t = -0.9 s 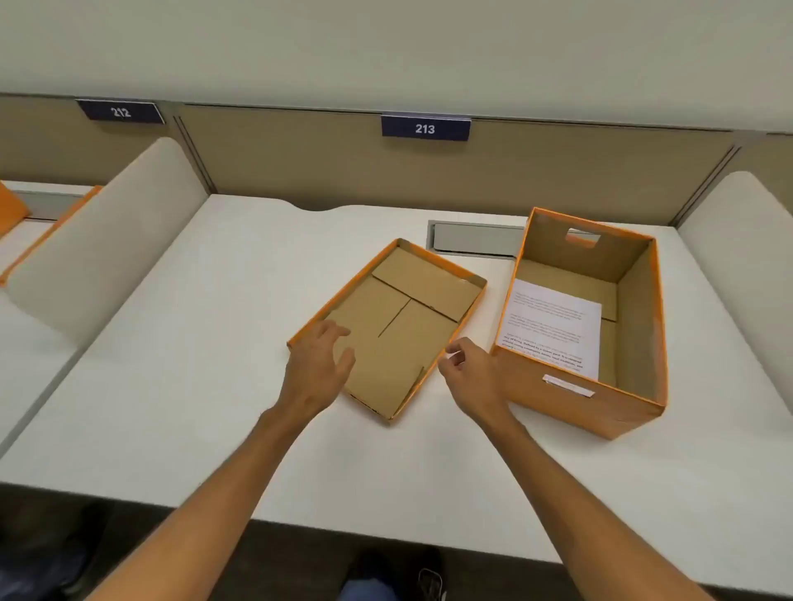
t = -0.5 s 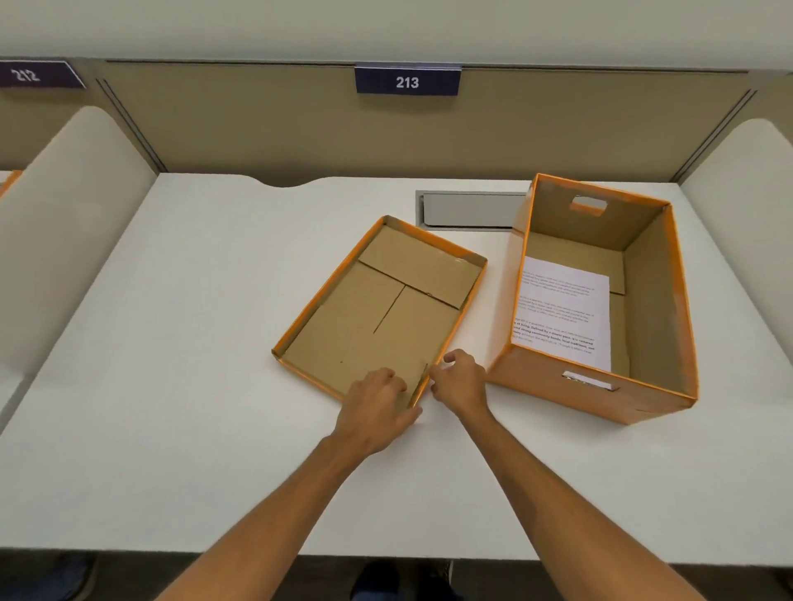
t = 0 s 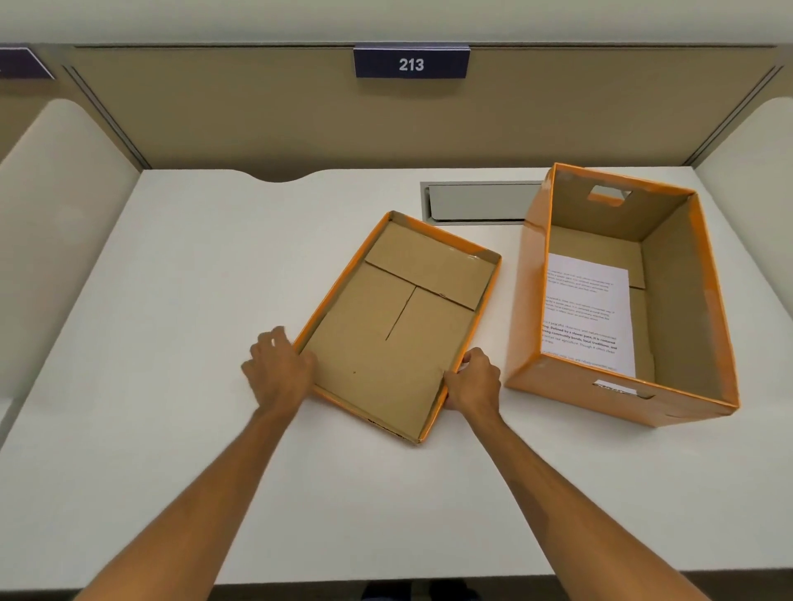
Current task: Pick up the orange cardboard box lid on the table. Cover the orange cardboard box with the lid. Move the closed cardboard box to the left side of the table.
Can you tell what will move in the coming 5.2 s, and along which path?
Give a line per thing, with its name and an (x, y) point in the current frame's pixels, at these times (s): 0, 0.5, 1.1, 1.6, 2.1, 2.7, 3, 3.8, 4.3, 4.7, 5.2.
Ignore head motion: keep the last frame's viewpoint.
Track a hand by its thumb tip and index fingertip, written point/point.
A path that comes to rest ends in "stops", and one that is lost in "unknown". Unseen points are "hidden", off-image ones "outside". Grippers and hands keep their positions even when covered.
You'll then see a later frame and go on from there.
orange cardboard box lid: (396, 322) (389, 300) (446, 193) (527, 217) (611, 221) (635, 266) (623, 277) (617, 276) (605, 277) (602, 281) (589, 292)
left hand: (301, 356)/(281, 337) (305, 332)/(302, 328) (400, 272)/(386, 245) (542, 340)/(520, 273) (530, 236)/(498, 245) (587, 273)/(547, 267) (576, 284)/(541, 275) (562, 284)/(531, 280) (571, 221)/(552, 243) (564, 222)/(548, 243) (586, 160)/(557, 184)
right hand: (452, 375)/(459, 369) (450, 355)/(459, 352) (464, 194)/(443, 213) (546, 234)/(577, 221) (740, 233)/(738, 213) (746, 288)/(738, 291) (718, 307)/(716, 313) (726, 306)/(709, 312) (732, 256)/(719, 255) (721, 258)/(698, 259) (718, 188)/(698, 217)

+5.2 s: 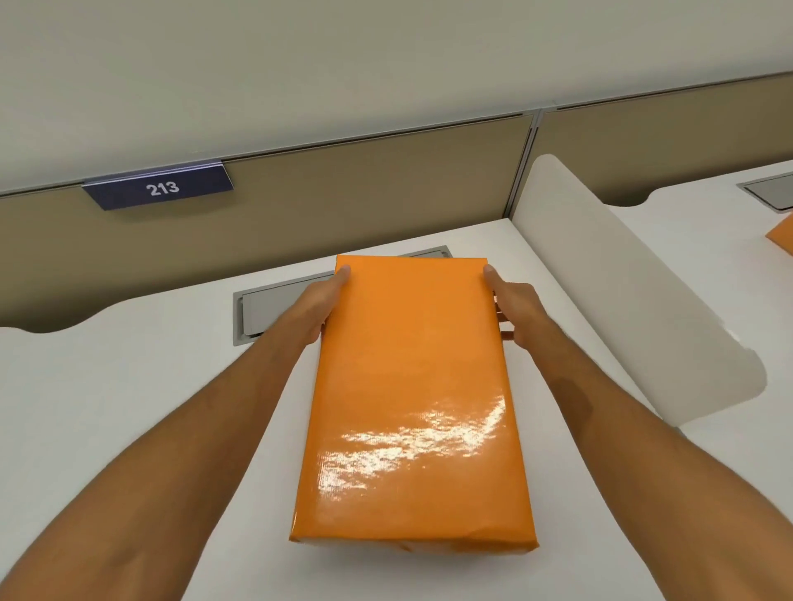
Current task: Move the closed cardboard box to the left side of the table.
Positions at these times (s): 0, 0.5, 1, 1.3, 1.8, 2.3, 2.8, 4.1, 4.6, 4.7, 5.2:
orange cardboard box lid: (413, 387) (417, 389) (413, 380) (414, 385) (415, 387) (365, 389) (178, 451) outside outside outside outside
orange cardboard box: hidden hidden hidden hidden (416, 544) (390, 559) outside outside outside outside outside
left hand: (348, 264)/(343, 284) (335, 258)/(339, 281) (349, 358)/(323, 323) (351, 361)/(318, 330) (348, 418)/(321, 403) (298, 446)/(270, 426) (74, 556)/(59, 531) outside outside outside outside
right hand: (485, 265)/(486, 290) (484, 261)/(487, 293) (465, 358)/(487, 320) (464, 363)/(489, 323) (487, 409)/(497, 383) (449, 404)/(459, 374) (276, 438)/(306, 398) outside outside outside outside

